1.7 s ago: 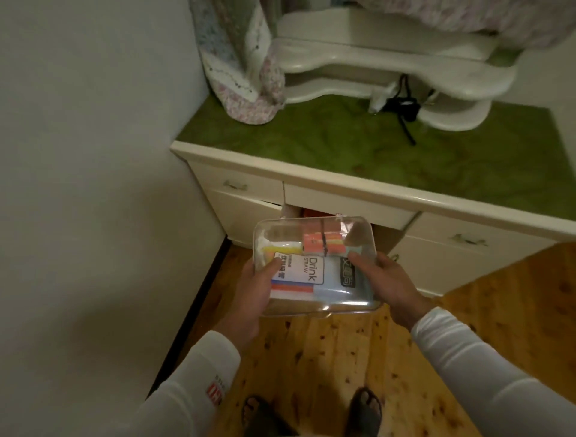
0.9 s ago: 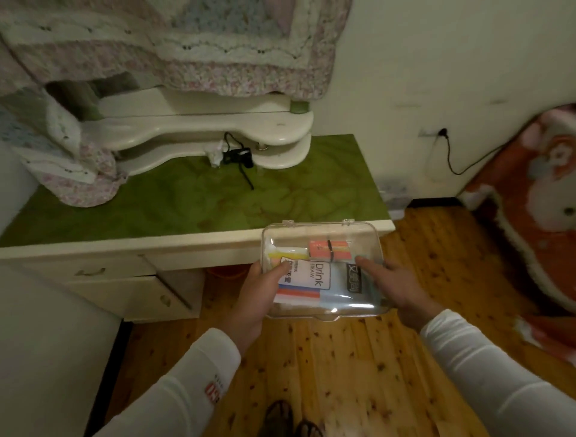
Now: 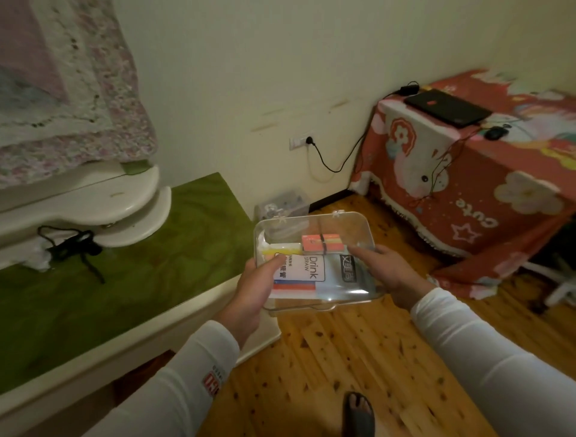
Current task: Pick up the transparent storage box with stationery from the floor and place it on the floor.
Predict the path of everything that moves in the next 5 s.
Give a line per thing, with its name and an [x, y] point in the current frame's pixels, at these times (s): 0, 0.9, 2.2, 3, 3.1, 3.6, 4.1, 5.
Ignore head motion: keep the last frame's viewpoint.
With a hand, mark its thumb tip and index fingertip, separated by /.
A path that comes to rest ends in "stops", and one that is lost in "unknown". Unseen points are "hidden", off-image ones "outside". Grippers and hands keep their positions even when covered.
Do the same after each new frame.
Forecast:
transparent storage box with stationery: [315, 261] [335, 192] [293, 149] [288, 177] [288, 180] [285, 186] [285, 188] [286, 193]
left hand: [281, 254]/[276, 256] [315, 185]/[308, 195] [264, 140]/[278, 146] [262, 173]/[272, 175] [262, 176]/[272, 179] [261, 181]/[272, 185] [261, 185]/[272, 185] [263, 190]/[271, 194]
right hand: [349, 242]/[352, 247] [357, 167]/[358, 173] [307, 121]/[301, 135] [299, 155]/[296, 163] [298, 158]/[295, 163] [297, 165]/[294, 173] [296, 168]/[293, 175] [296, 176]/[291, 179]

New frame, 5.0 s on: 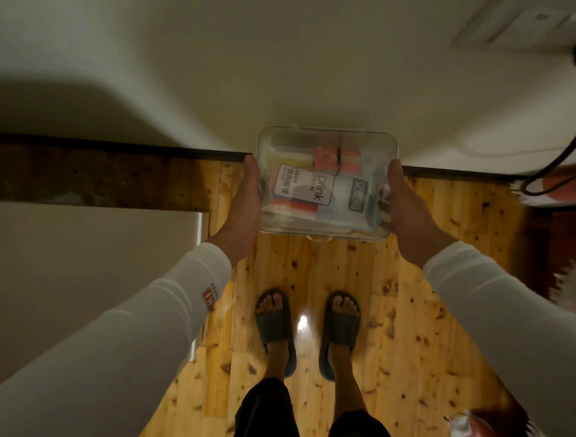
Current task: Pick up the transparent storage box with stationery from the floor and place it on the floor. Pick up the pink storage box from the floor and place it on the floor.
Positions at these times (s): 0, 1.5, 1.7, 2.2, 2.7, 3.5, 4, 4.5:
left hand: [249, 161]/[280, 167] [250, 167]/[263, 170] [238, 171]/[235, 159] [172, 191]/[184, 175] outside unknown
right hand: [390, 162]/[362, 174] [399, 159]/[371, 176] [406, 159]/[389, 184] [386, 164]/[360, 174] [206, 249]/[184, 249] unknown

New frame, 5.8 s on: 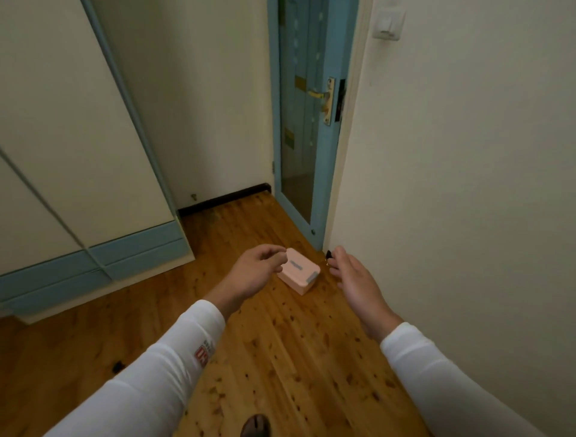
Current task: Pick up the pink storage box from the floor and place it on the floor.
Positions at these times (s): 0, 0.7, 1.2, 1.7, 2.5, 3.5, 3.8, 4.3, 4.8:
left hand: [283, 251]/[289, 246] [263, 162]/[268, 164] [281, 154]/[284, 157] [292, 159]/[294, 161] [291, 205]/[293, 205] [286, 249]/[280, 246] [290, 253]/[279, 251] [289, 258]/[284, 258] [290, 249]/[286, 249]
right hand: [337, 243]/[324, 256] [295, 166]/[288, 180] [306, 155]/[303, 164] [319, 160]/[314, 166] [320, 208]/[325, 219] [308, 258]/[321, 275] [309, 265]/[321, 281] [307, 269]/[314, 278] [310, 259]/[316, 266]

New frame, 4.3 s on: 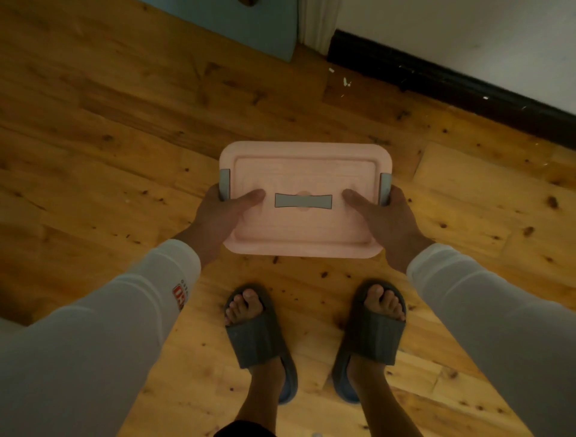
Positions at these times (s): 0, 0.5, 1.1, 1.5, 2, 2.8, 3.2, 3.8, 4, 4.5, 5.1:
pink storage box with grey handle: [304, 200] [311, 197] [494, 169] hidden hidden hidden hidden hidden hidden hidden hidden
left hand: [261, 190]/[237, 184] [253, 186]/[226, 176] [325, 119]/[180, 46] unknown
right hand: [348, 188]/[372, 184] [371, 177]/[396, 174] unknown

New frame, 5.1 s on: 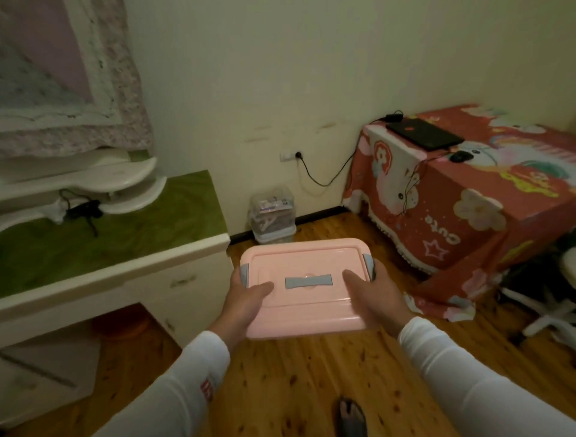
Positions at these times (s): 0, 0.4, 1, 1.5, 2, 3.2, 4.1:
pink storage box with grey handle: [309, 287] [324, 220] [300, 167] [286, 151] [277, 154] [272, 177] [272, 177]
left hand: [269, 282]/[248, 264] [292, 219]/[268, 214] [278, 166]/[262, 168] [266, 149]/[256, 154] [260, 152]/[250, 157] [257, 177]/[248, 181] [257, 177]/[247, 180]
right hand: [347, 273]/[362, 261] [350, 205]/[358, 197] [318, 155]/[324, 152] [300, 139]/[306, 139] [288, 145]/[295, 149] [283, 169]/[291, 172] [282, 169]/[289, 172]

